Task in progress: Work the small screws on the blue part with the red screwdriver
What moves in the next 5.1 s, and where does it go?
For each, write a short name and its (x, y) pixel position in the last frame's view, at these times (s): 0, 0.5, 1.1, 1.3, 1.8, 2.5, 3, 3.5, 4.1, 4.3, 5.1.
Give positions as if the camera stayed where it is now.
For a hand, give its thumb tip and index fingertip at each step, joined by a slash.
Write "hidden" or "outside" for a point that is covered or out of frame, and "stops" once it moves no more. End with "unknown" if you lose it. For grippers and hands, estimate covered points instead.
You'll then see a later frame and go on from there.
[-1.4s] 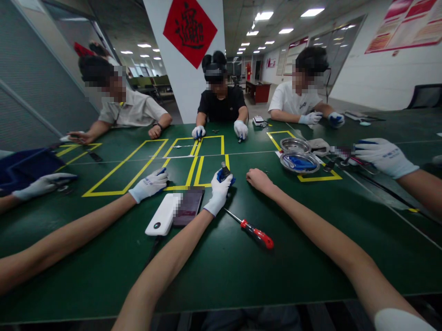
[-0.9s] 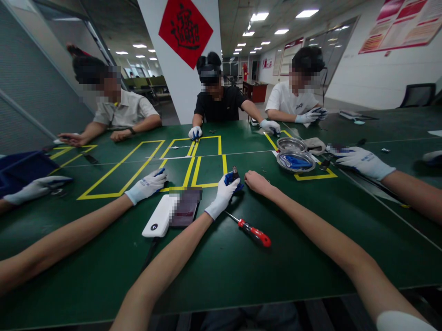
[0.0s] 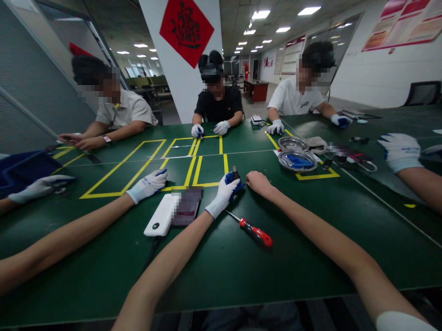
right hand: (247, 182)/(249, 182) (246, 180)/(245, 182) (243, 174)/(241, 176) (243, 175)/(241, 176) (244, 180)/(238, 178) (261, 172)/(260, 172) (257, 176)/(257, 177) (245, 176)/(244, 176) stops

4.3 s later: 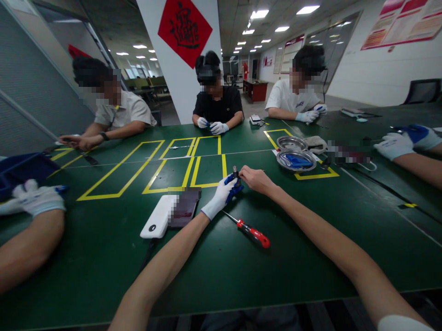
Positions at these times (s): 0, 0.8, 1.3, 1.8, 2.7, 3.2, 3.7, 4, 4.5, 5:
red and black screwdriver: (251, 232) (251, 232) (251, 232) (251, 232) (265, 192) (261, 189) (266, 185) (268, 185) stops
small dark blue part: (232, 178) (233, 178) (232, 178) (231, 178) (223, 180) (221, 180) (221, 181) (225, 183) (226, 184) (228, 186)
left hand: (239, 179)/(238, 175) (238, 179)/(238, 176) (237, 178)/(236, 175) (238, 179)/(235, 175) (229, 182)/(226, 176) (227, 182)/(224, 175) (228, 184)/(225, 176) (230, 188)/(227, 177) (230, 189)/(229, 180) (232, 191)/(233, 181)
right hand: (242, 177)/(240, 177) (241, 175)/(240, 177) (242, 178)/(238, 178) (243, 175)/(241, 174) (264, 192)/(260, 188) (263, 196)/(262, 188) (267, 191)/(268, 184) (270, 189)/(270, 182) (271, 189)/(272, 183) (271, 189)/(275, 174)

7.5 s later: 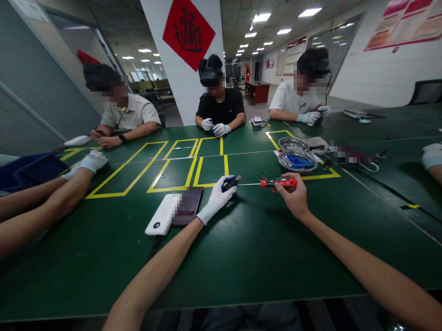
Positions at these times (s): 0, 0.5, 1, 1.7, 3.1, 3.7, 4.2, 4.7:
red and black screwdriver: (274, 183) (276, 180) (269, 185) (267, 186) (280, 179) (250, 207) (250, 211) (250, 211)
small dark blue part: (231, 183) (224, 179) (159, 165) (140, 179) hidden hidden hidden hidden
small dark blue part: (327, 165) (327, 165) (327, 165) (327, 165) (327, 165) (327, 165) (330, 162) (334, 172)
left hand: (236, 188)/(234, 179) (229, 182)/(227, 176) (171, 167)/(163, 165) (173, 178)/(168, 167) (236, 158)/(243, 158) (242, 181)/(243, 187) (249, 188)/(251, 183) (249, 188)/(252, 187)
right hand: (277, 184)/(283, 176) (281, 181)/(286, 176) (273, 186)/(278, 181) (271, 186)/(276, 181) (284, 180)/(289, 175) (257, 216)/(252, 206) (324, 163)/(339, 157) (324, 174)/(331, 174)

